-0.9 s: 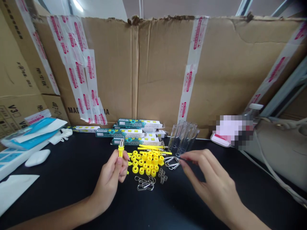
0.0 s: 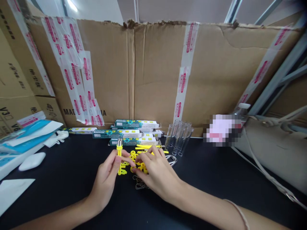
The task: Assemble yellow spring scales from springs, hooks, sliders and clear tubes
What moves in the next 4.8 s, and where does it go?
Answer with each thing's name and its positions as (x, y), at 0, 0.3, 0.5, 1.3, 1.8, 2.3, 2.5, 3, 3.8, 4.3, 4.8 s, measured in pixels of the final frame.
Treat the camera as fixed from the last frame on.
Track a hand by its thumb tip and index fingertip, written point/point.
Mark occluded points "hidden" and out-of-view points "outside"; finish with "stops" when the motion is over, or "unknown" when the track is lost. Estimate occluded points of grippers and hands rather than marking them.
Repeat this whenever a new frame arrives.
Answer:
yellow scale rod with metal spring: (119, 155) (120, 155) (120, 153) (138, 176) (138, 179) (138, 182) (138, 185) (141, 183) (145, 166) (134, 160) (136, 159)
yellow round end cap: hidden hidden hidden (154, 181) (158, 179) (152, 182) (152, 184) (153, 181) (139, 170) (129, 169) hidden
left hand: (121, 155)/(128, 158) (122, 155)/(126, 159) (124, 156)/(128, 160) (146, 175)/(143, 183) (146, 181)/(144, 180) (149, 182)/(145, 185) (148, 185)/(145, 188) (149, 186)/(149, 183) (144, 169)/(143, 168) (135, 164)/(139, 164) (138, 162)/(139, 172)
right hand: (135, 168)/(138, 165) (132, 169)/(131, 163) (138, 167)/(133, 157) (150, 186)/(153, 170) (152, 184)/(158, 175) (147, 192)/(148, 180) (148, 189)/(148, 182) (149, 186)/(150, 177) (166, 172)/(162, 169) (173, 164)/(167, 162) (155, 190)/(149, 189)

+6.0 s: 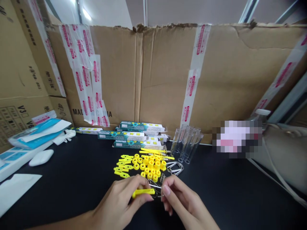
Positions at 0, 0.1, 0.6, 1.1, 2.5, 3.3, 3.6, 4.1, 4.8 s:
yellow scale rod with metal spring: (141, 192) (143, 194) (144, 196) (145, 196) (145, 190) (147, 194) (146, 192) (146, 185) (149, 194)
metal wire hook: (156, 188) (156, 188) (159, 198) (158, 196) (161, 188) (157, 194) (155, 200) (155, 192) (159, 190)
left hand: (152, 195)/(149, 192) (153, 198)/(151, 193) (153, 198)/(153, 197) (152, 196)/(153, 198) (149, 191)/(151, 192) (151, 196)/(155, 198) (148, 194)/(153, 196) (148, 188)/(152, 185) (154, 196)/(153, 199)
right hand: (163, 184)/(162, 196) (162, 186)/(162, 197) (161, 190)/(163, 198) (158, 192)/(159, 197) (164, 200)/(157, 196) (163, 196)/(155, 186) (155, 209)/(152, 193) (164, 199)/(162, 196) (157, 199)/(157, 192)

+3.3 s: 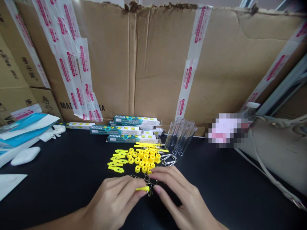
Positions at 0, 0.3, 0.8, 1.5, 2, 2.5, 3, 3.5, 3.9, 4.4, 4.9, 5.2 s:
yellow scale rod with metal spring: (141, 189) (140, 187) (140, 180) (143, 188) (144, 195) (130, 182) (141, 192) (132, 191) (135, 190) (136, 191) (138, 191) (137, 194)
yellow round end cap: hidden hidden hidden (132, 193) hidden hidden hidden (120, 197) (126, 196) (126, 199) (127, 199) (126, 201)
metal wire hook: (151, 188) (149, 194) (149, 185) (153, 183) (150, 198) (150, 193) (149, 195) (149, 196) (150, 190) (150, 193) (150, 187) (152, 185)
left hand: (144, 191)/(148, 191) (142, 188)/(147, 189) (141, 183)/(147, 179) (148, 190)/(147, 193) (137, 185)/(143, 197) (138, 193)/(143, 196) (139, 189)/(146, 197) (140, 190)/(146, 191) (142, 188)/(147, 189) (142, 189)/(147, 195) (148, 190)/(141, 194) (145, 190)/(143, 197)
right hand: (157, 189)/(149, 179) (149, 202)/(146, 187) (157, 192)/(155, 190) (151, 192)/(151, 185) (150, 192)/(143, 196) (153, 196)/(145, 194) (151, 191)/(147, 186) (151, 204)/(146, 181) (154, 195)/(155, 181) (146, 206)/(151, 196) (156, 190)/(151, 190) (153, 194)/(154, 206)

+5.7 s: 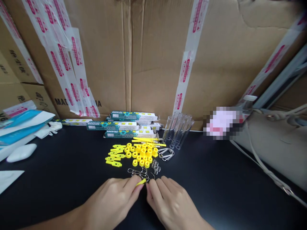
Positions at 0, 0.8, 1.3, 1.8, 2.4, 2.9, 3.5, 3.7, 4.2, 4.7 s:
yellow scale rod with metal spring: (140, 183) (143, 181) (143, 182) (142, 184) (140, 186) (139, 192) (137, 190) (135, 185) (141, 199) (127, 181)
metal wire hook: (150, 178) (150, 177) (150, 178) (150, 178) (144, 190) (143, 189) (146, 188) (145, 187) hidden hidden
left hand: (138, 183)/(140, 191) (127, 191)/(142, 187) (119, 196)/(138, 185) (120, 199)/(138, 188) (128, 185)/(139, 185) (145, 197)/(140, 193) (142, 191)/(134, 199) (139, 185)/(133, 196) (146, 200)/(136, 203) (147, 211)/(151, 197)
right hand: (150, 184)/(152, 199) (153, 185)/(153, 201) (151, 185)/(153, 200) (151, 186)/(151, 201) (140, 204)/(144, 179) (140, 211)/(135, 172) (150, 182)/(150, 190) (148, 189)/(150, 196) (140, 198)/(144, 207) (145, 185)/(152, 198)

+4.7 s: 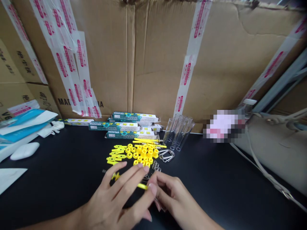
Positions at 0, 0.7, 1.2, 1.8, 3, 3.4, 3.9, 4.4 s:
yellow scale rod with metal spring: (129, 181) (130, 165) (131, 167) (131, 181) (141, 193) (131, 202) (143, 184) (143, 183)
yellow round end cap: (116, 176) (142, 182) (140, 187) (129, 207) (129, 224) (118, 223) hidden hidden
metal wire hook: hidden (156, 202) (145, 196) (130, 221) hidden hidden hidden hidden
left hand: (148, 210)/(152, 197) (139, 169)/(141, 177) (138, 163)/(139, 171) (143, 172)/(143, 178) (152, 194)/(151, 189) (148, 182)/(145, 187) (147, 183)/(144, 187) (146, 179)/(144, 191)
right hand: (147, 185)/(153, 198) (144, 185)/(144, 196) (135, 208)/(135, 201) (136, 216)/(134, 218) (150, 175)/(146, 168) (149, 177)/(143, 176) (151, 177)/(144, 171) (150, 180)/(143, 180)

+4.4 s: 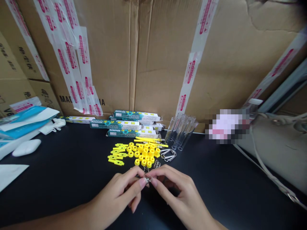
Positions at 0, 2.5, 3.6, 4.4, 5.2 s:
yellow scale rod with metal spring: (145, 182) (125, 189) (119, 184) (101, 162) (101, 154)
yellow round end cap: hidden (114, 211) (108, 205) (98, 184) (94, 177)
metal wire hook: hidden (101, 220) (92, 220) (88, 202) (85, 194)
left hand: (148, 179)/(146, 190) (143, 164)/(144, 172) (135, 157)/(133, 157) (110, 137)/(110, 143) (111, 134)/(109, 139)
right hand: (152, 180)/(145, 179) outside (156, 182)/(153, 183) (177, 159)/(172, 154) (119, 166)/(123, 165)

